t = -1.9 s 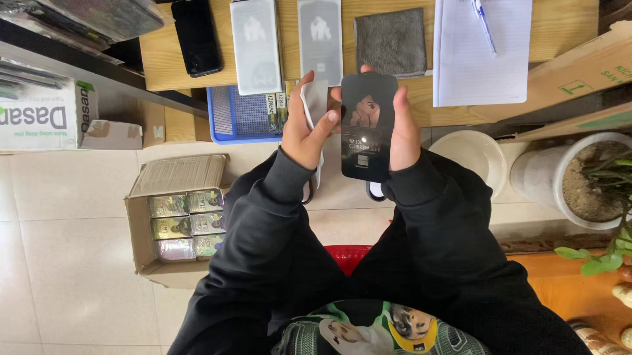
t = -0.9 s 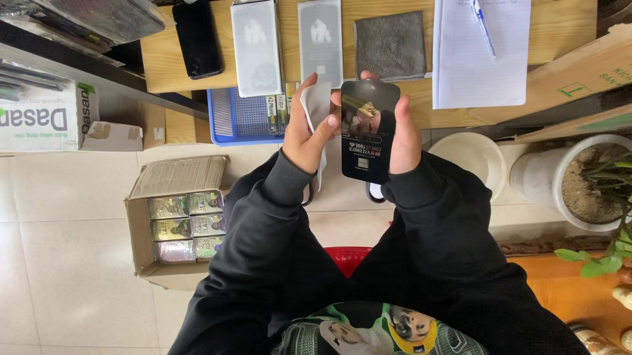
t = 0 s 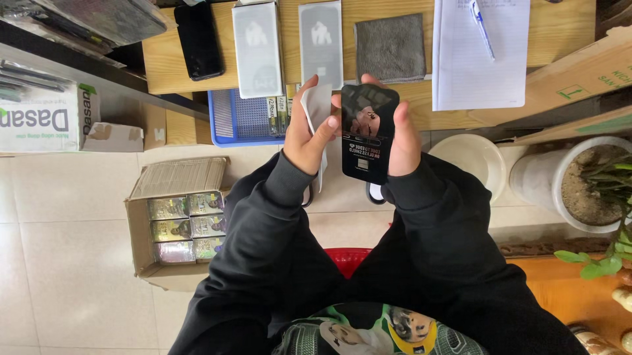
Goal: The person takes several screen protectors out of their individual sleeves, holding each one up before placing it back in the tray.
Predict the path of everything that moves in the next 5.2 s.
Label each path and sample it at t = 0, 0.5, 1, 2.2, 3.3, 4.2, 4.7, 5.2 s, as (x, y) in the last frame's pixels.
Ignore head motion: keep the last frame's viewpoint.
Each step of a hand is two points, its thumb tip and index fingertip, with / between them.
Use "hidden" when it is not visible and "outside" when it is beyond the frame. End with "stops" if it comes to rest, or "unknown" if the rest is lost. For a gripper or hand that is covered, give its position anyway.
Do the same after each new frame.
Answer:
black glass screen protector: (368, 132) (353, 126) (333, 126) (332, 132) stops
white translucent sleeve: (318, 117) (333, 126) (311, 119) (330, 188) stops
left hand: (337, 120)/(318, 85) (360, 143)/(333, 89) (319, 123)/(336, 99) (298, 118)/(354, 118) (300, 125)/(350, 116) (299, 116)/(353, 115) stops
right hand: (407, 111)/(368, 83) (369, 119)/(372, 74) (375, 107)/(370, 74) (365, 121)/(359, 110) (366, 124)/(360, 112) (366, 123)/(360, 112) (365, 118)/(360, 105) (365, 117)/(361, 104)

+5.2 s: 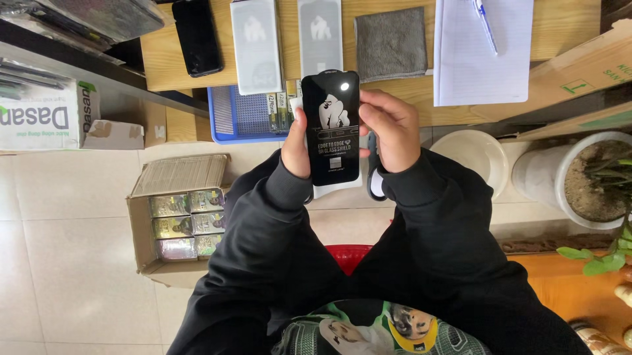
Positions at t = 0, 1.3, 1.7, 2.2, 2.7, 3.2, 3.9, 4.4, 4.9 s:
black glass screen protector: (332, 127) (406, 104) (420, 90) (405, 93) (351, 98) hidden hidden hidden hidden
white translucent sleeve: (334, 186) (339, 107) (335, 111) (331, 115) (343, 132) (346, 142) (317, 131) (330, 111) (353, 127)
left hand: (299, 111)/(352, 109) (331, 117)/(334, 116) (323, 121)/(336, 108) (331, 127)/(347, 113) (344, 125)/(335, 118) (353, 126)/(342, 121) (292, 92)/(295, 100) (308, 103)/(311, 114) (340, 121)/(335, 130)
right hand: (366, 113)/(361, 100) (463, 80)/(439, 46) (497, 76)/(463, 50) (444, 87)/(449, 53) (355, 124)/(366, 77) (349, 128)/(346, 109) (319, 178)/(332, 188) (321, 173)/(329, 173) (352, 121)/(353, 132)

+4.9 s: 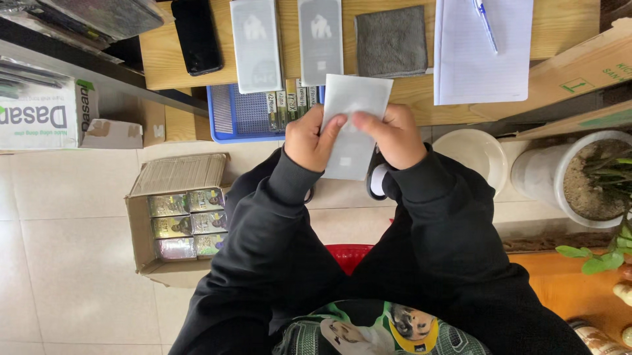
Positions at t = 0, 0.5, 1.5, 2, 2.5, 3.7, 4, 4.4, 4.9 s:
white translucent sleeve: (354, 126) (359, 139) (328, 138) (331, 101) (270, 52) (256, 39) (255, 37) (255, 38) (256, 45)
left hand: (341, 120)/(335, 129) (355, 133)/(344, 142) (294, 91)/(316, 110) (318, 96)/(316, 97) (266, 74)/(240, 52) (281, 78)/(254, 61) (280, 79)/(251, 59) (277, 73)/(246, 51) (328, 77)/(332, 97)
right hand: (352, 120)/(353, 130) (387, 98)/(388, 102) (325, 149)/(332, 158) (344, 122)/(347, 133) (331, 125)/(335, 140) (330, 127)/(328, 134) (330, 128)/(328, 135) (336, 122)/(334, 130) (379, 83)/(380, 87)

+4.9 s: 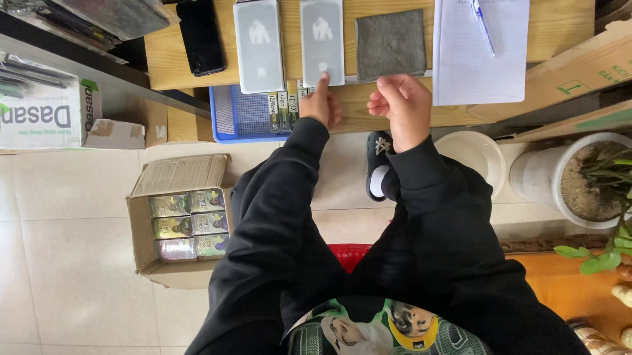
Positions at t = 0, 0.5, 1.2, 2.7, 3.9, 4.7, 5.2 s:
black glass screen protector: hidden hidden hidden (318, 68) (444, 87) (361, 153) (343, 141)
white translucent sleeve: (322, 42) (325, 47) (353, 74) (317, 121) (381, 189) (356, 208) (336, 195)
left hand: (330, 79)/(333, 99) (326, 89)/(327, 101) (294, 92)/(305, 98) (289, 105)/(355, 113) (375, 178)/(414, 151) (336, 123)/(393, 138) (314, 119)/(370, 116)
right hand: (380, 84)/(380, 88) (372, 91)/(371, 90) (348, 112)/(347, 122) (324, 154)/(321, 152) (512, 58)/(471, 29) (399, 102)/(363, 89) (388, 118)/(367, 76)

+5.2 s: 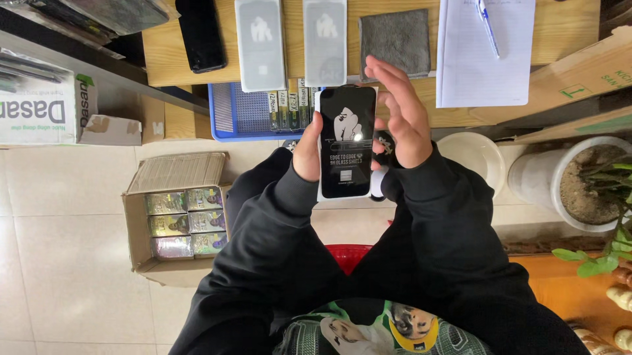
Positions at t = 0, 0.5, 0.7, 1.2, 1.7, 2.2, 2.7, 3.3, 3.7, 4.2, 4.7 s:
black glass screen protector: (347, 141) (337, 137) (325, 131) (292, 114) (322, 129) (334, 138) (302, 113) (341, 146) (311, 117) (333, 138) (346, 152)
white translucent sleeve: (341, 198) (312, 186) (297, 136) (278, 165) (296, 171) (306, 141) (296, 180) (323, 101) (298, 183) (317, 97) (338, 109)
left hand: (317, 118)/(374, 116) (308, 110)/(344, 95) (291, 102)/(335, 79) (249, 87)/(309, 74) (287, 93)/(342, 83) (307, 109)/(357, 106) (265, 93)/(319, 83) (318, 114)/(367, 126) (275, 95)/(322, 73) (312, 108)/(343, 97) (334, 123)/(369, 125)
right hand: (395, 120)/(373, 75) (354, 152)/(335, 107) (338, 168)/(317, 129) (307, 215)/(284, 181) (341, 177)/(313, 143) (373, 137)/(366, 85) (311, 207)/(285, 175) (368, 142)/(351, 94) (316, 217)/(289, 176) (335, 183)/(308, 140) (364, 158)/(349, 102)

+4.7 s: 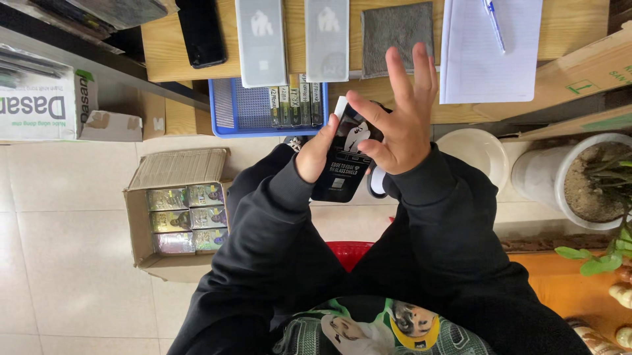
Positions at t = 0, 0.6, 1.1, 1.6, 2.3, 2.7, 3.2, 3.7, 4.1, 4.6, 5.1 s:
black glass screen protector: (349, 150) (339, 141) (333, 133) (310, 118) (270, 102) (280, 104) (275, 104) (278, 104) (282, 104) (293, 107) (323, 122)
white translucent sleeve: (341, 106) (322, 98) (301, 91) (317, 56) (314, 125) (283, 143) (301, 151) (302, 150) (304, 150) (294, 146) (306, 126)
left hand: (336, 120)/(372, 122) (321, 114)/(364, 119) (300, 108)/(349, 93) (271, 95)/(324, 77) (226, 88)/(248, 56) (233, 90)/(245, 60) (226, 92)/(243, 63) (227, 92)/(247, 67) (231, 92)/(250, 66) (248, 91)/(257, 66) (311, 104)/(313, 63)
right hand: (367, 156)/(351, 100) (362, 144)/(354, 88) (367, 137)/(363, 76) (352, 157)/(335, 102) (348, 182)/(318, 143) (328, 203)/(300, 160) (344, 177)/(322, 133) (350, 174)/(328, 128) (343, 182)/(324, 137) (336, 202)/(309, 161) (342, 182)/(315, 149)

